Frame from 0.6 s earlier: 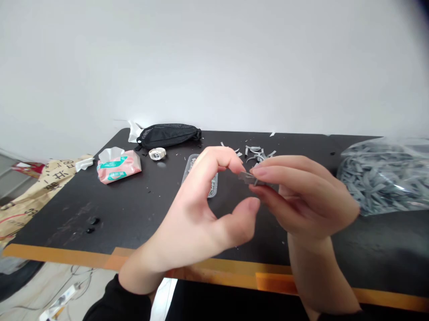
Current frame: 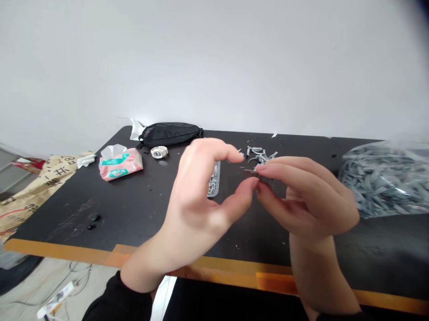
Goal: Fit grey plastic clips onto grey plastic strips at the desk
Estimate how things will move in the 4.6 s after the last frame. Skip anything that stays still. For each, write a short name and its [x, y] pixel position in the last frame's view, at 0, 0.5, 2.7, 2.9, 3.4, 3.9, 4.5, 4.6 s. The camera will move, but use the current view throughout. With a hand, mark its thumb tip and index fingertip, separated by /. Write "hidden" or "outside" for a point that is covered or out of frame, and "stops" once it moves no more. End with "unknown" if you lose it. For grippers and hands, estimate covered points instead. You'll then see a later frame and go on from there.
grey plastic strip with clip: [255, 174] [257, 179] [234, 154] [218, 163] [217, 168] [238, 155] [213, 168] [215, 165]
left hand: [247, 178]/[251, 171] [244, 180]/[248, 186] [136, 154]/[161, 193] [181, 133]/[184, 159] [205, 178]/[200, 177] [204, 181]/[200, 176] [201, 182]/[198, 177] [201, 180]/[197, 176]
right hand: [254, 176]/[252, 175] [251, 181]/[248, 179] [234, 148]/[235, 153] [219, 161]/[220, 163] [213, 169]/[215, 168] [238, 152]/[237, 154] [205, 168]/[207, 165] [207, 165]/[209, 163]

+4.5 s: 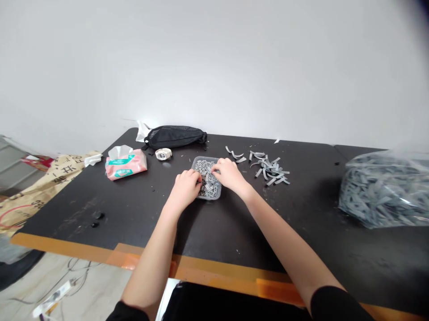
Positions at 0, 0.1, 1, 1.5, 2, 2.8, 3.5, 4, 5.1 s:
grey plastic strip with clip: [216, 171] [218, 169] [234, 175] [230, 176] [229, 177] [227, 179] [225, 180] [225, 180] hidden
grey plastic strip: hidden hidden hidden hidden hidden hidden hidden [266, 175] [257, 165]
left hand: [204, 184]/[200, 180] [203, 183]/[200, 179] [208, 180]/[205, 176] [206, 183]/[204, 180] [209, 188]/[205, 184] [200, 176]/[199, 173] [229, 194]/[231, 194] [243, 200]/[243, 203] [249, 169]/[263, 164]
right hand: [208, 171]/[210, 169] [210, 168]/[212, 166] [222, 175]/[224, 173] [225, 171]/[227, 171] [221, 176]/[223, 176] [209, 189]/[210, 187] [231, 190]/[232, 192] [265, 175]/[266, 175] [258, 164]/[259, 164]

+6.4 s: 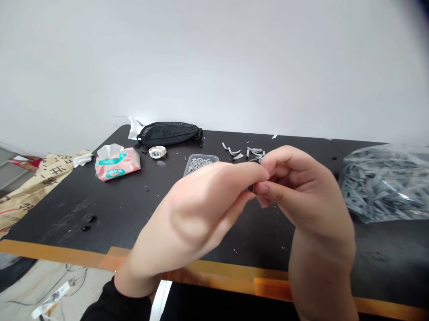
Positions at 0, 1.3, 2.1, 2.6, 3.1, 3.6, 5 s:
grey plastic strip: [253, 187] [254, 172] [249, 167] [248, 169] [251, 166] [246, 168] [271, 188]
small grey plastic clip: hidden [251, 171] [246, 166] [249, 169] [255, 166] [253, 169] [259, 182]
left hand: [245, 200]/[280, 176] [252, 174]/[255, 166] [249, 168]/[247, 173] [250, 167]/[239, 172] [255, 167]/[252, 165] [253, 171]/[253, 167] [262, 188]/[272, 176]
right hand: [246, 190]/[262, 178] [246, 181]/[265, 175] [252, 173]/[250, 166] [243, 180]/[255, 172] [245, 174]/[255, 166] [252, 173]/[255, 170] [286, 194]/[283, 189]

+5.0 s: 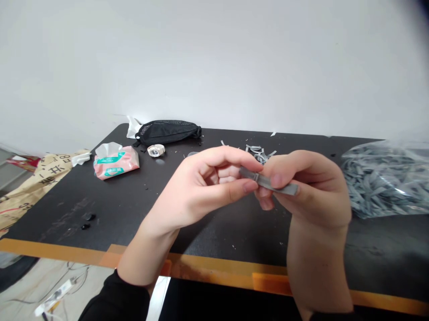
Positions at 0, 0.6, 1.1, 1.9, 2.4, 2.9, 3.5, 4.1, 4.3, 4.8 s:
grey plastic strip: [267, 183] [263, 181] [255, 173] [256, 174] [259, 176] [250, 169] [249, 164] [247, 165] [249, 166] [238, 157]
small grey plastic clip: [255, 177] [261, 179] [262, 173] [262, 174] [261, 175] [253, 169] [249, 164] [248, 164] [249, 166] [238, 159]
left hand: [259, 184]/[268, 171] [265, 187]/[269, 177] [261, 186]/[272, 173] [260, 183]/[271, 176] [259, 183]/[264, 174] [249, 173]/[255, 169] [247, 167]/[246, 168] [248, 171]/[241, 175] [252, 167]/[248, 176] [239, 153]/[228, 164]
right hand: [282, 189]/[278, 183] [290, 179]/[279, 184] [262, 171]/[266, 169] [259, 172]/[267, 170] [267, 175]/[272, 170] [248, 173]/[254, 167] [253, 162]/[249, 168] [253, 159]/[250, 168] [252, 161]/[247, 170] [248, 169]/[233, 178]

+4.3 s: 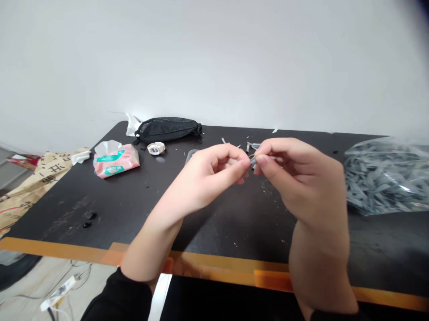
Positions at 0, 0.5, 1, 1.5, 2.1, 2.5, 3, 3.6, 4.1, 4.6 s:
grey plastic strip: [253, 163] [242, 153] [241, 148] [245, 148] [250, 153] [250, 156] [251, 155] [247, 159] [256, 175] [259, 161]
small grey plastic clip: [253, 162] [242, 156] [242, 150] [249, 153] [247, 154] [253, 158] [250, 155] [248, 159] [259, 176] [260, 161]
left hand: [256, 164]/[251, 173] [242, 149]/[231, 161] [241, 142]/[243, 145] [251, 152]/[254, 153] [248, 152]/[256, 154] [257, 154]/[248, 162] [246, 152]/[245, 160] [250, 161]/[251, 158] [261, 182]/[267, 177] [253, 164]/[258, 167]
right hand: [256, 157]/[251, 167] [252, 165]/[236, 176] [246, 169]/[252, 149] [258, 157]/[253, 166] [271, 153]/[265, 150] [255, 161]/[259, 154] [256, 161]/[258, 154] [251, 167]/[251, 169] [261, 175]/[258, 170] [257, 169]/[270, 153]

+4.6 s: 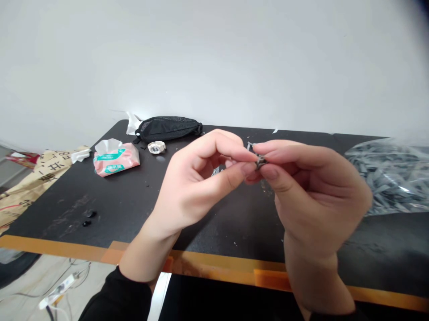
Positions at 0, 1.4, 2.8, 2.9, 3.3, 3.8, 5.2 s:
grey plastic strip: [259, 161] [260, 182] [260, 174] [259, 173] [253, 170] [257, 170] [261, 174]
small grey plastic clip: [260, 161] [257, 174] [259, 174] [258, 173] [253, 170] [257, 170] [261, 172]
left hand: [253, 164]/[258, 167] [269, 172]/[268, 179] [254, 173]/[260, 176] [254, 170]/[260, 172] [246, 166]/[255, 169] [250, 171]/[262, 171] [260, 173]/[261, 183]
right hand: [257, 169]/[271, 153] [257, 189]/[259, 186] [265, 167]/[264, 174] [263, 166]/[263, 175] [253, 167]/[253, 166] [256, 167]/[262, 160] [261, 168]/[260, 169]

